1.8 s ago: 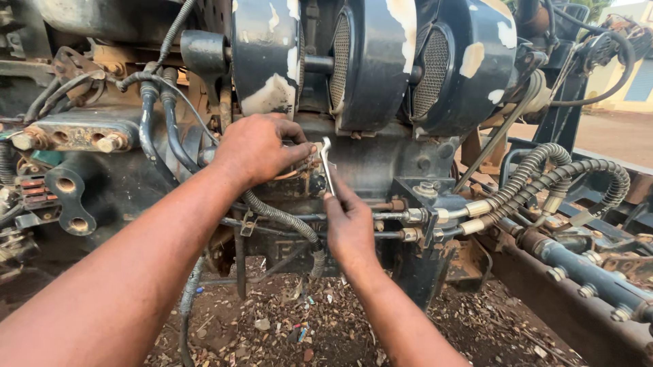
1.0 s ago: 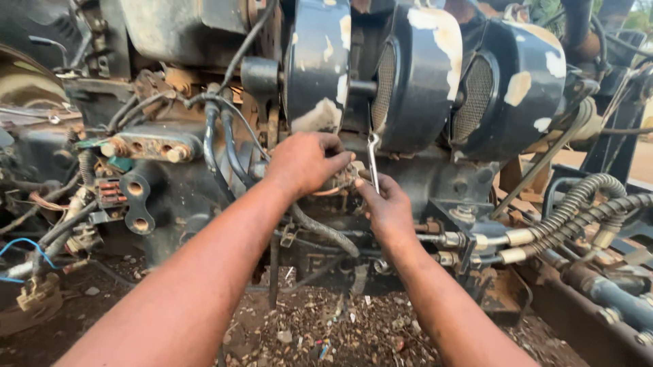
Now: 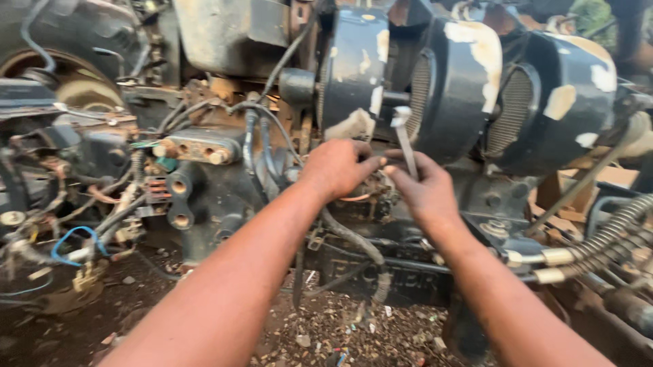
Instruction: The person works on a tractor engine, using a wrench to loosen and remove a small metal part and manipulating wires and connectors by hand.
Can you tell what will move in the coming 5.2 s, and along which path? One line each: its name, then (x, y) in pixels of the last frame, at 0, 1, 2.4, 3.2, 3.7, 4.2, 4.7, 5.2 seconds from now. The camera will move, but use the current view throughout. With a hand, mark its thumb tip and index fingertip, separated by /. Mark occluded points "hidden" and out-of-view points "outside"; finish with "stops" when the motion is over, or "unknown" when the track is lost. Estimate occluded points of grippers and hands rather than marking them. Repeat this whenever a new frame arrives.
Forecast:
silver double-ended ring wrench: (412, 173) (422, 210) (419, 215) (421, 216) (417, 205) (422, 202) (419, 200) (414, 202)
left hand: (380, 165)/(370, 161) (393, 163)/(372, 159) (395, 180)/(396, 175) (389, 194)/(386, 184) (388, 192)/(382, 179) (392, 190)/(382, 179) (386, 198)/(378, 180) (384, 197)/(380, 180)
right hand: (390, 170)/(389, 159) (401, 201)/(403, 198) (396, 209)/(396, 207) (398, 210)/(399, 212) (400, 190)/(402, 189) (393, 189)/(393, 187) (391, 191)/(392, 189) (394, 182)/(392, 195)

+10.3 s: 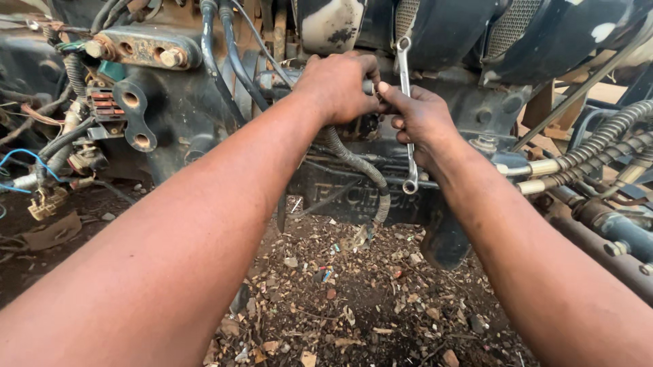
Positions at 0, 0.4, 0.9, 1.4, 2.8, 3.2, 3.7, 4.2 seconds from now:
left hand: (384, 111)/(371, 82) (377, 107)/(371, 86) (382, 107)/(371, 85) (381, 106)/(372, 82) (383, 112)/(371, 80) (375, 105)/(370, 81) (384, 109)/(372, 75) (371, 102)/(352, 66)

